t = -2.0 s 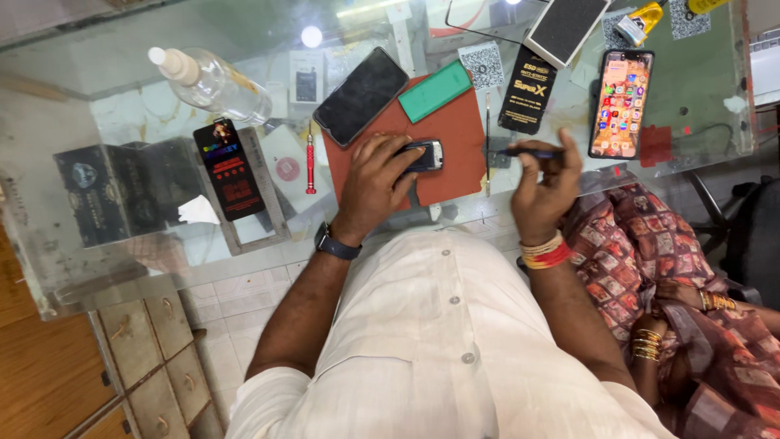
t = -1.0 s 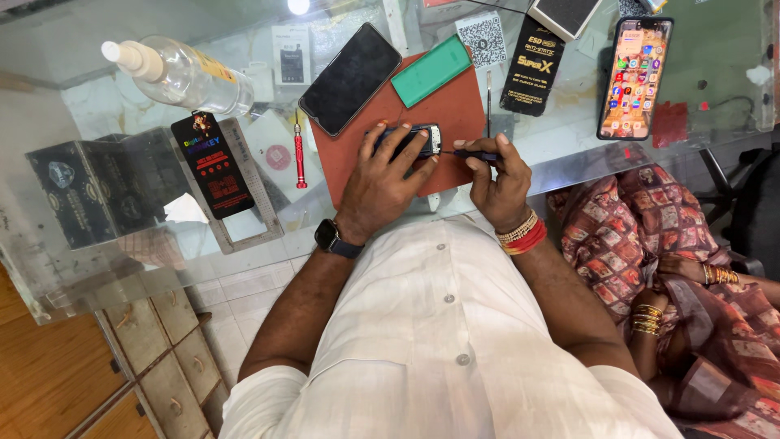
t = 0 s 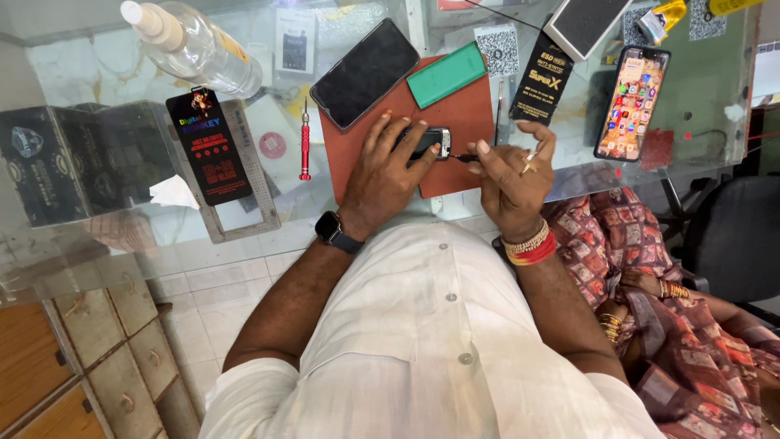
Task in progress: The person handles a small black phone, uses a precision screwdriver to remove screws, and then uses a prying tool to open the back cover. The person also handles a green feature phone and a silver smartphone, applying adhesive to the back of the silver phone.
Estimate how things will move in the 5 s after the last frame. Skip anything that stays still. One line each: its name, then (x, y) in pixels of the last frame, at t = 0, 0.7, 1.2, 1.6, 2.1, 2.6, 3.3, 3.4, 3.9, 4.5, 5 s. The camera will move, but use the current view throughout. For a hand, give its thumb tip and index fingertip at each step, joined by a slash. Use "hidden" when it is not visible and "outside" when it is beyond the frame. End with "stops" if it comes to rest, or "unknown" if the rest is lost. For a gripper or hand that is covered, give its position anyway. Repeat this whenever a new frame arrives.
green feature phone: (418, 143) (419, 143) (422, 137) (422, 137) (429, 143) (448, 147) (434, 153) (429, 144) (424, 134) stops
dark blue precision screwdriver: (472, 157) (474, 154) (479, 153) (526, 148) (575, 142) (587, 106) (584, 109) (587, 114) (499, 181) (496, 159) (492, 161)
left hand: (424, 160)/(435, 146) (423, 160)/(435, 145) (419, 159)/(438, 141) (419, 159)/(436, 142) (431, 164)/(440, 126) (457, 168)/(440, 109) (442, 170)/(451, 133) (438, 164)/(454, 141) (432, 161)/(450, 150) (438, 158)/(448, 147) (439, 157)/(448, 145)
right hand: (470, 158)/(478, 139) (475, 157)/(480, 133) (471, 157)/(475, 131) (468, 161)/(470, 136) (561, 134)/(572, 132) (576, 123)/(588, 131) (576, 117)/(590, 113) (582, 116)/(594, 116) (487, 179)/(499, 175) (488, 167)/(526, 142) (487, 170)/(523, 150)

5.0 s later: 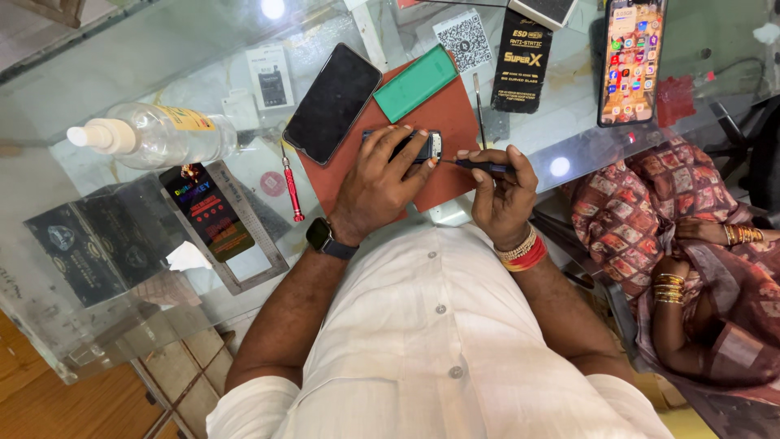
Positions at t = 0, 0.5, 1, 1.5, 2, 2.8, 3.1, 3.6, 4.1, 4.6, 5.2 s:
green feature phone: (403, 145) (403, 146) (405, 147) (406, 146) (408, 145) (412, 149) (416, 156) (462, 145) (443, 146) (447, 126) (468, 125)
dark blue precision screwdriver: (479, 165) (460, 166) (453, 169) (454, 164) (455, 162) (588, 104) (598, 81) (576, 85) stops
left hand: (425, 170)/(432, 155) (422, 171)/(432, 157) (425, 170)/(430, 159) (426, 170)/(431, 160) (425, 170)/(430, 157) (410, 170)/(413, 137) (421, 176)/(413, 131) (447, 136)/(453, 134) (423, 142)/(412, 115) (368, 171)/(359, 150) (376, 182)/(371, 166)
right hand: (480, 169)/(509, 146) (469, 172)/(470, 148) (453, 171)/(450, 155) (463, 164)/(457, 145) (457, 160)/(461, 141) (604, 100)/(620, 102) (595, 87)/(615, 96) (479, 144)/(475, 106) (461, 151)/(438, 146) (462, 135)/(439, 129) (483, 138)/(460, 130)

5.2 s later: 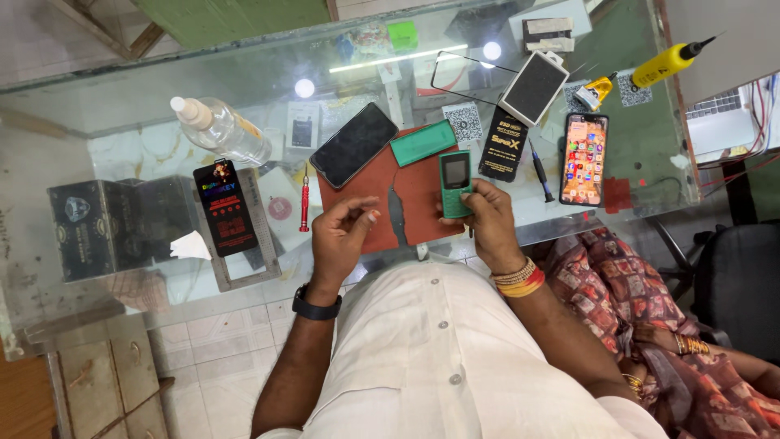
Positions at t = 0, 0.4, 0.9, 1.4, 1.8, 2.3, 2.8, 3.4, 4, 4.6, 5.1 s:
green feature phone: (456, 184) (485, 186) (490, 180) (455, 176) (419, 190) (411, 190) (406, 193) (409, 192) (408, 193) (395, 193) (387, 200)
left hand: (375, 212)/(373, 199) (370, 206)/(361, 189) (422, 270)/(420, 253) (412, 239)/(410, 223) (415, 196)/(422, 193) (403, 190)/(414, 195) (400, 192)/(409, 199) (404, 194)/(411, 198) (402, 195)/(411, 197) (387, 187)/(402, 186) (381, 190)/(394, 189)
right hand: (467, 196)/(449, 188) (492, 195)/(475, 185) (497, 191)/(480, 180) (465, 186)/(448, 176) (433, 198)/(416, 191) (425, 197)/(408, 190) (420, 200)/(404, 196) (425, 199)/(409, 193) (423, 199)/(406, 192) (456, 214)/(459, 182) outside

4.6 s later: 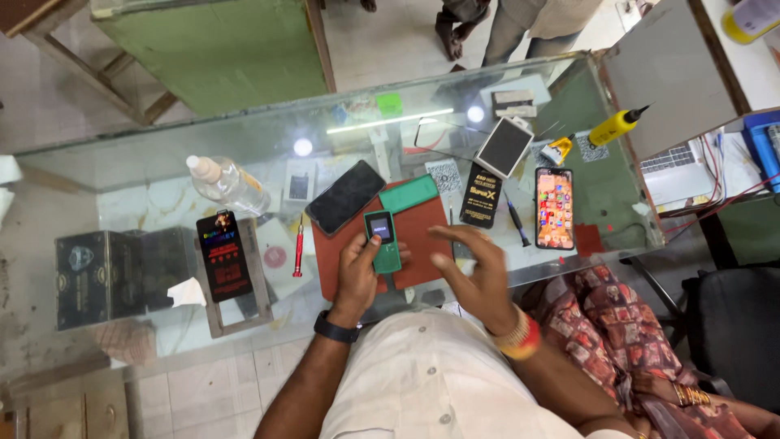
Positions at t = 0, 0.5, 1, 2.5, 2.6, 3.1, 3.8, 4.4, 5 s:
green feature phone: (383, 241) (375, 248) (357, 267) (350, 232) (353, 232) (355, 229) (373, 235) (389, 247) (374, 230)
green phone back cover: (408, 194) (408, 194) (408, 194) (392, 232) (394, 233) (386, 229) (386, 233) (397, 243) (403, 234)
left hand: (375, 236)/(389, 235) (369, 239)/(382, 238) (362, 257)/(365, 261) (380, 234)/(371, 205) (383, 236)/(374, 207) (332, 228)/(377, 198) (353, 247)/(393, 205) (383, 256)/(393, 215) (364, 206)/(371, 179)
right hand: (436, 258)/(437, 229) outside unknown

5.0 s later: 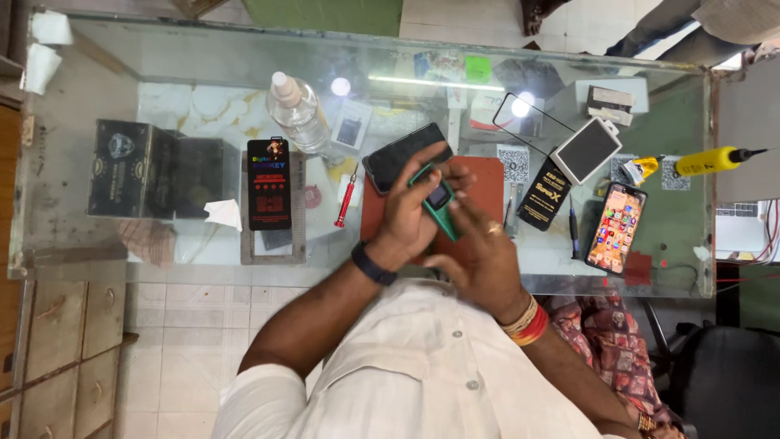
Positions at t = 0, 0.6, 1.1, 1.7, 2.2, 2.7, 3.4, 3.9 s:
green feature phone: (439, 204) (472, 205) (462, 212) (459, 218) (462, 230) (473, 243) (467, 225) (457, 219)
green phone back cover: (460, 213) (467, 206) (458, 213) (462, 216) (466, 228) (475, 246) (465, 229) (456, 220)
left hand: (436, 175)/(448, 147) (470, 204)/(478, 164) (470, 210)/(469, 163) (471, 225)/(480, 178) (474, 238)/(477, 195) (468, 247)/(467, 230) (449, 224)/(455, 209) (443, 206)/(447, 201)
right hand: (444, 247)/(460, 208) (488, 227)/(469, 226) (479, 228)/(470, 226) (483, 212)/(491, 212) (488, 240)/(499, 225) (473, 251)/(486, 224) (476, 236)/(481, 219) (462, 237)/(474, 207)

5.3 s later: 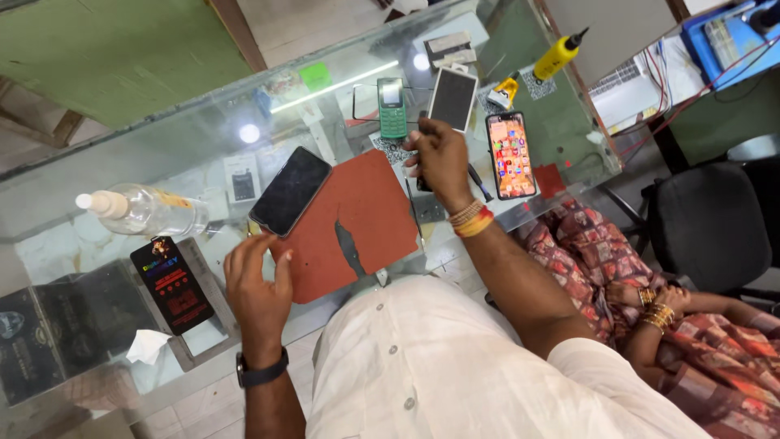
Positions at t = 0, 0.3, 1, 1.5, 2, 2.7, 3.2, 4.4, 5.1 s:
silver smartphone with black screen: (290, 191) (297, 188) (358, 220) (354, 211) (329, 239) (346, 230) (351, 223) (313, 240) (317, 238)
thin metal prying tool: (414, 213) (414, 213) (414, 213) (414, 213) (414, 213) (414, 213) (414, 213) (429, 183) (429, 178)
left hand: (287, 253)/(272, 237) (305, 222)/(267, 182) (358, 245)/(354, 201) (338, 225)/(333, 206) (312, 235)/(315, 204) (354, 222)/(338, 195) (358, 214)/(344, 190) (309, 238)/(296, 212) (307, 230)/(297, 208)
right hand: (413, 130)/(418, 118) (483, 162)/(498, 156) (411, 211)/(418, 175) (375, 232)/(388, 214) (428, 219)/(432, 213) (368, 247)/(361, 225) (372, 233)/(366, 213) (440, 197)/(444, 198) (490, 172)/(529, 154)

